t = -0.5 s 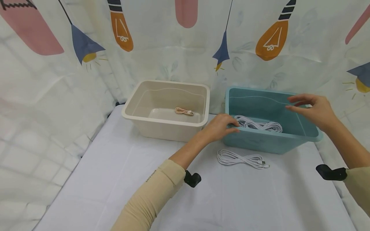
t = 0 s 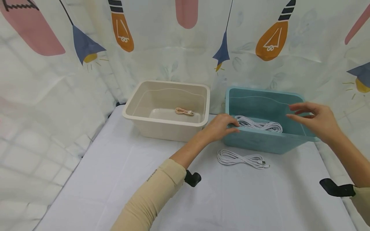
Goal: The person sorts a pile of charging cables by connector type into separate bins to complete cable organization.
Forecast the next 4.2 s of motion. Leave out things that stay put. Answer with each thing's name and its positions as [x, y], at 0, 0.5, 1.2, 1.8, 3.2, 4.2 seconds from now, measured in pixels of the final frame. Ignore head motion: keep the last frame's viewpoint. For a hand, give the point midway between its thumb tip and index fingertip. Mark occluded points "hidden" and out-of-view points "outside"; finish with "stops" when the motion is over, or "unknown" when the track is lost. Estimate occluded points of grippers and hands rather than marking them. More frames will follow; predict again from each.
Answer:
coiled white charging cable: [243, 159] [243, 159] [243, 159] [243, 159] [242, 160] [257, 159]
right hand: [287, 113] [281, 128] [266, 147] [253, 156] [243, 164] [264, 165]

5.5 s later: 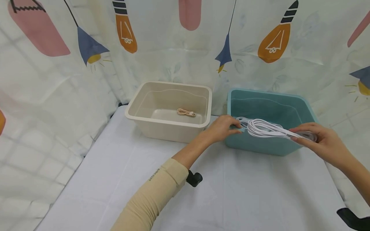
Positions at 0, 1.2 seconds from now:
coiled white charging cable: [280, 131] [281, 108]
right hand: [290, 137] [287, 110]

